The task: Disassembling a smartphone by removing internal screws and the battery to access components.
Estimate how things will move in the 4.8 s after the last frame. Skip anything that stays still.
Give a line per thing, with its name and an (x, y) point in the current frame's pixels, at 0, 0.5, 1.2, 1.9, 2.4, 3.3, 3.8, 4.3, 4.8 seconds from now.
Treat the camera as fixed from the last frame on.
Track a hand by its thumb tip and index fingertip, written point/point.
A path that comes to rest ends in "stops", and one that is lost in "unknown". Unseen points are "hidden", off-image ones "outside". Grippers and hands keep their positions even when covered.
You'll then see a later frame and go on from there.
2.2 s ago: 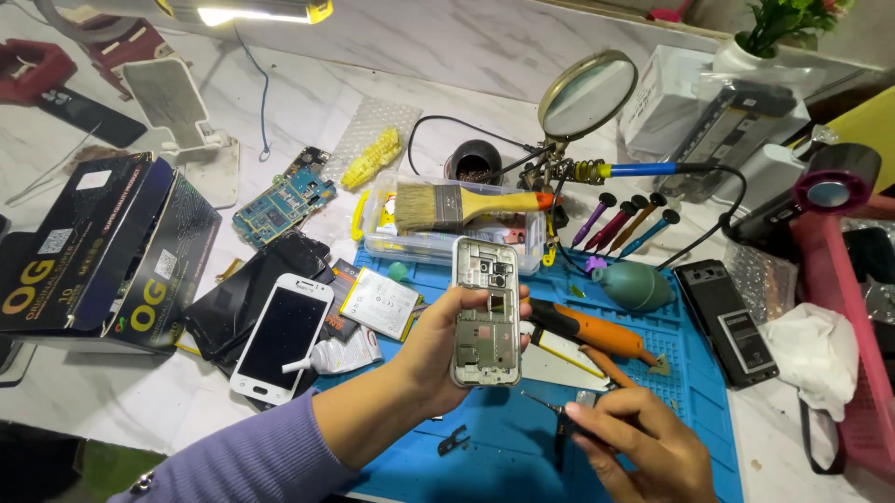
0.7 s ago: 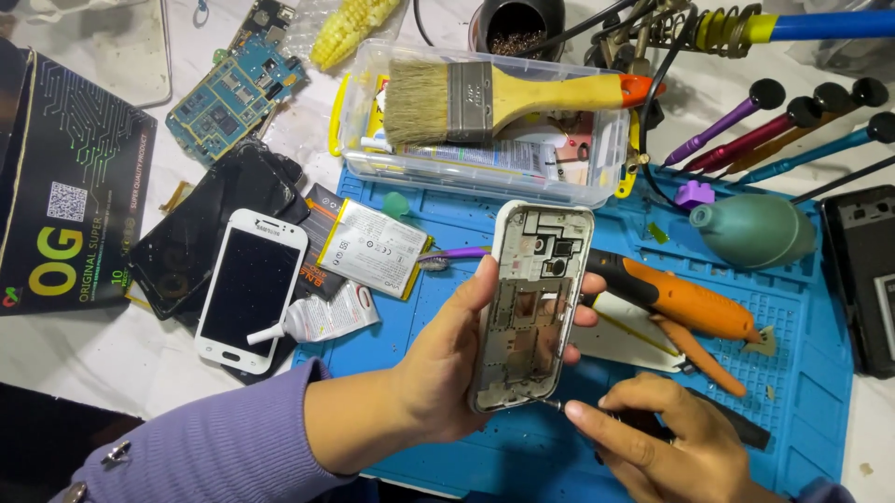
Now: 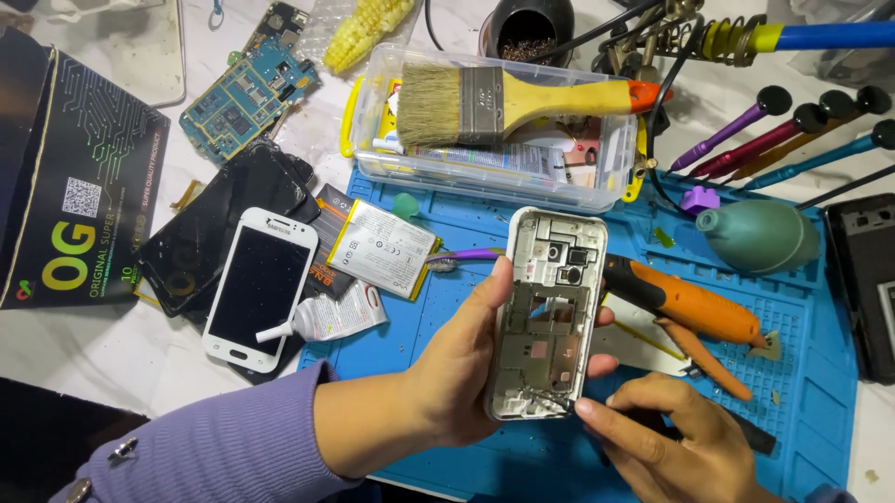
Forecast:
white phone housing frame: (547, 314) (587, 342) (594, 342) (578, 328) (576, 326) (585, 337) (584, 333) (569, 278) (572, 266)
black precision screwdriver: (622, 416) (680, 398) (678, 403) (670, 397) (667, 400) (669, 400) (670, 397) (667, 400) (625, 400)
gray metal shield plate: (541, 340) (583, 362) (587, 373) (571, 374) (576, 345) (584, 356) (582, 349) (569, 300) (572, 288)
left hand: (504, 263)/(597, 287) (587, 339)/(562, 225) (613, 368)/(619, 351) (601, 352)/(590, 337) (601, 357)/(578, 347) (601, 366)/(581, 345) (601, 370)/(597, 331) (542, 318)/(490, 169) (549, 307)/(541, 197)
right hand: (594, 427)/(585, 402) (661, 400)/(671, 364) (654, 394)/(668, 363) (651, 394)/(666, 365) (652, 395)/(663, 370) (651, 402)/(659, 375) (655, 397)/(664, 375) (657, 407)/(663, 370) (616, 408)/(618, 372)

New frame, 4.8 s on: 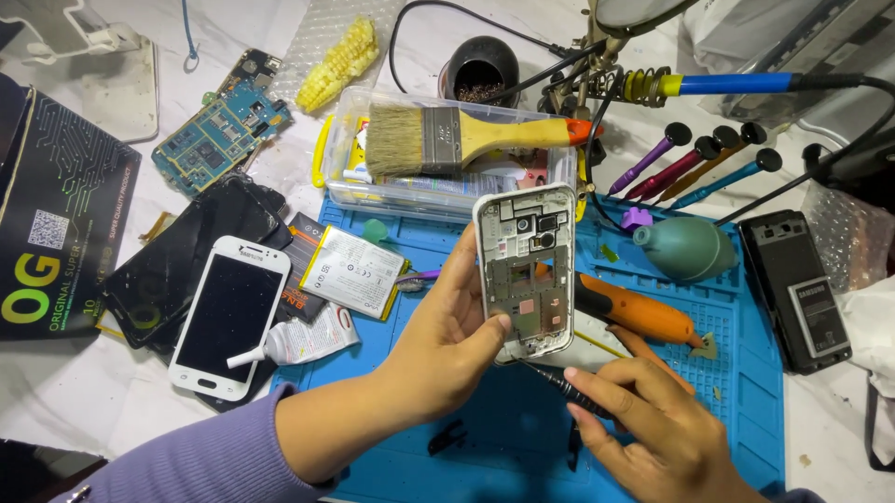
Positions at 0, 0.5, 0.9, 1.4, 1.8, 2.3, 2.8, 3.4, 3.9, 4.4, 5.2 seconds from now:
left hand: (508, 313)/(496, 216) (510, 317)/(504, 224) (512, 323)/(515, 223) (510, 328)/(510, 230) (505, 316)/(487, 220) (503, 315)/(487, 218) (506, 315)/(493, 219) (507, 318)/(494, 219) (508, 322)/(498, 224) (521, 329)/(523, 234) (519, 332)/(526, 245)
right hand: (574, 405)/(572, 369) (582, 398)/(577, 373) (583, 396)/(578, 371) (582, 396)/(577, 371) (588, 392)/(579, 361) (582, 391)/(571, 364) (580, 393)/(572, 365) (580, 394)/(575, 364) (583, 393)/(574, 362) (582, 395)/(575, 361) (569, 396)/(567, 370)

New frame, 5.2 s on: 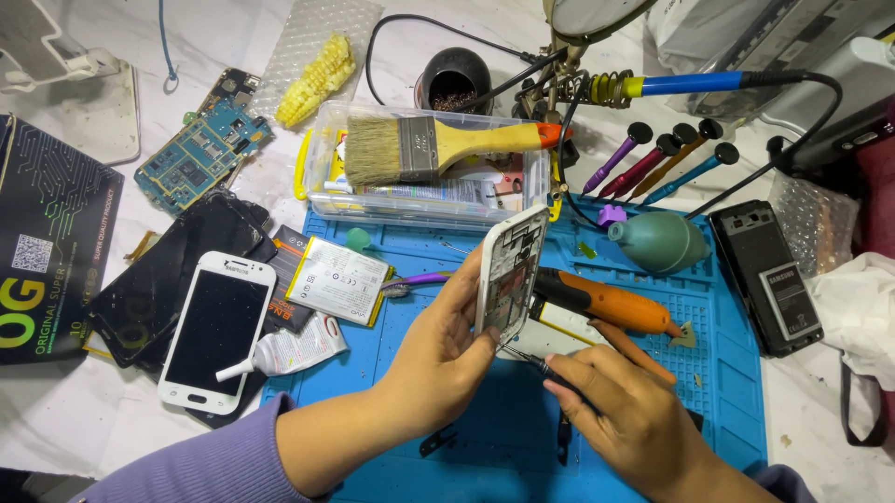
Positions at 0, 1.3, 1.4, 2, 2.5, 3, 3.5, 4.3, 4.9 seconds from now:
left hand: (497, 327)/(499, 244) (497, 338)/(504, 253) (495, 334)/(495, 248) (490, 345)/(509, 251) (491, 348)/(518, 257) (495, 344)/(509, 256) (495, 345)/(510, 255) (491, 350)/(513, 256) (490, 351)/(516, 258)

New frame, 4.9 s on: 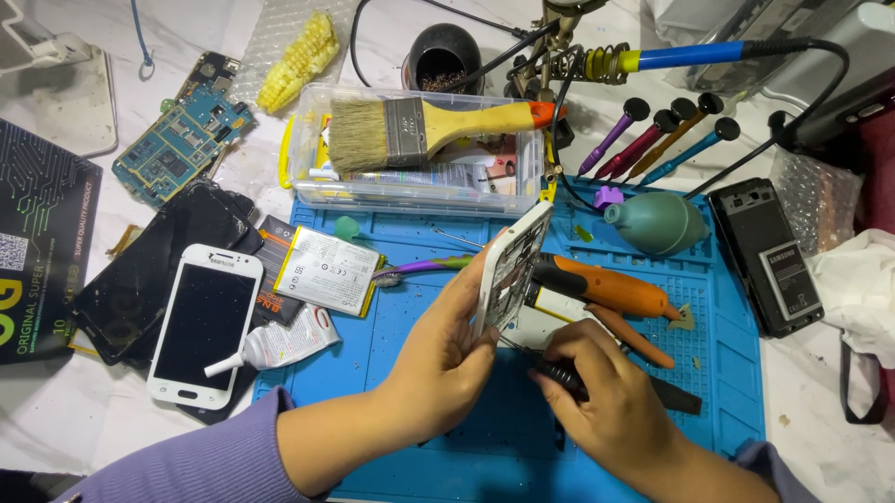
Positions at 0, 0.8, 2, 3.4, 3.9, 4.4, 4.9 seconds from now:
white phone housing frame: (512, 275) (495, 259) (494, 276) (527, 309) (532, 312) stops
black precision screwdriver: (559, 373) (569, 361) (587, 354) (609, 345) (591, 348) (595, 362) (609, 365)
gray metal shield plate: (509, 293) (497, 280) (511, 355) (541, 336) stops
left hand: (481, 340)/(506, 243) (483, 310)/(485, 223) (481, 296)/(485, 241) (501, 303)/(523, 254) (505, 313)/(525, 255) (495, 306)/(517, 254) (526, 346)/(532, 264)
right hand: (537, 376)/(547, 358) (552, 367)/(549, 342) (559, 353)/(561, 330) (562, 356)/(594, 356) (557, 353)/(581, 342) (566, 360)/(584, 349) (571, 359)/(589, 333)

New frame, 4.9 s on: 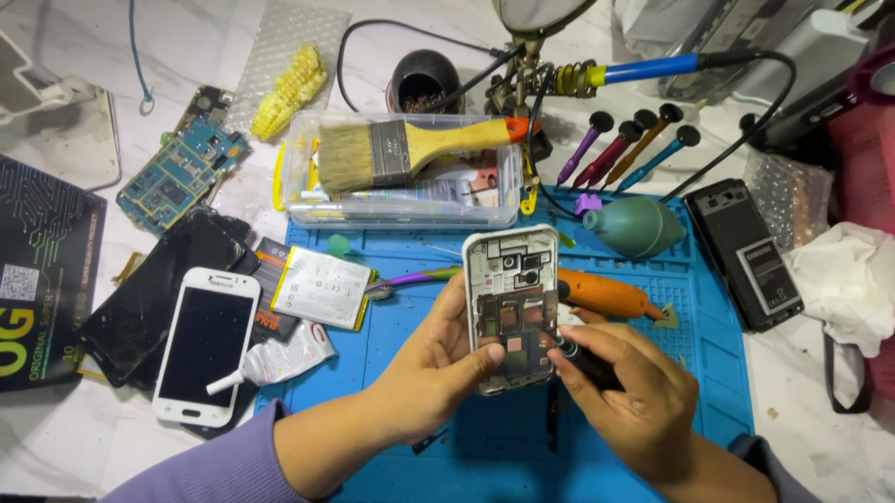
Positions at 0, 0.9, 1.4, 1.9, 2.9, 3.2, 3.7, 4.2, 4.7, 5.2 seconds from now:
white phone housing frame: (512, 309) (510, 328) (507, 328) (522, 315) (497, 307) (480, 288) (465, 282) (465, 285) (475, 314) (511, 361)
black precision screwdriver: (587, 362) (622, 369) (586, 378) (603, 367) (602, 355) (580, 370) (563, 371) (561, 371) (564, 376) (571, 386)
gray metal shield plate: (516, 334) (509, 348) (506, 348) (525, 337) (507, 327) (494, 304) (481, 299) (480, 302) (494, 317) (489, 315)
left hand: (504, 346)/(510, 268) (496, 323)/(513, 272) (489, 319)/(502, 281) (502, 338)/(532, 298) (505, 342)/(514, 310) (492, 327)/(501, 285) (484, 323)/(494, 285) (485, 324)/(496, 288) (489, 341)/(479, 296) (505, 371)/(525, 322)
right hand: (551, 358)/(566, 332) (570, 362)/(566, 334) (537, 380)/(544, 372) (564, 365)/(553, 373) (604, 371)/(591, 339) (568, 378)/(566, 352) (565, 377)/(554, 350) (565, 375)/(549, 344) (558, 386)/(542, 342) (547, 381)/(545, 363)

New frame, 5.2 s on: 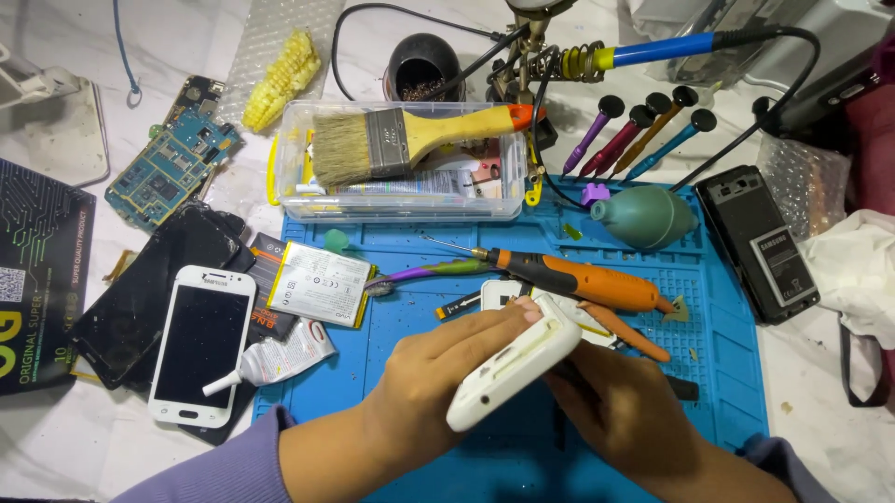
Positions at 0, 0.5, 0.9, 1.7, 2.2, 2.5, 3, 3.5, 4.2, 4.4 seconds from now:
white phone housing frame: (515, 361) (472, 298) (474, 297) (472, 298) (515, 377) (502, 371) (526, 385) (525, 392) (514, 396) (509, 391)
black precision screwdriver: (576, 383) (565, 371) (561, 369) (562, 370) (569, 371) (573, 372) hidden hidden hidden hidden
left hand: (508, 372)/(529, 319) (491, 329)/(497, 291) (493, 327)/(502, 295) (493, 327)/(502, 295) (529, 378)/(540, 330) (510, 373)/(529, 322) (541, 392)/(547, 334) (539, 391)/(546, 334) (530, 398)/(540, 338) (531, 399)/(536, 333)
right hand: (552, 378)/(549, 359) (550, 378)/(531, 366) (550, 379)/(532, 353) (550, 379)/(533, 356) (562, 348)/(535, 384) (550, 372)/(545, 379) (570, 351)/(530, 350) (534, 381)/(536, 336) (572, 345)/(523, 356) (538, 403)/(546, 338)

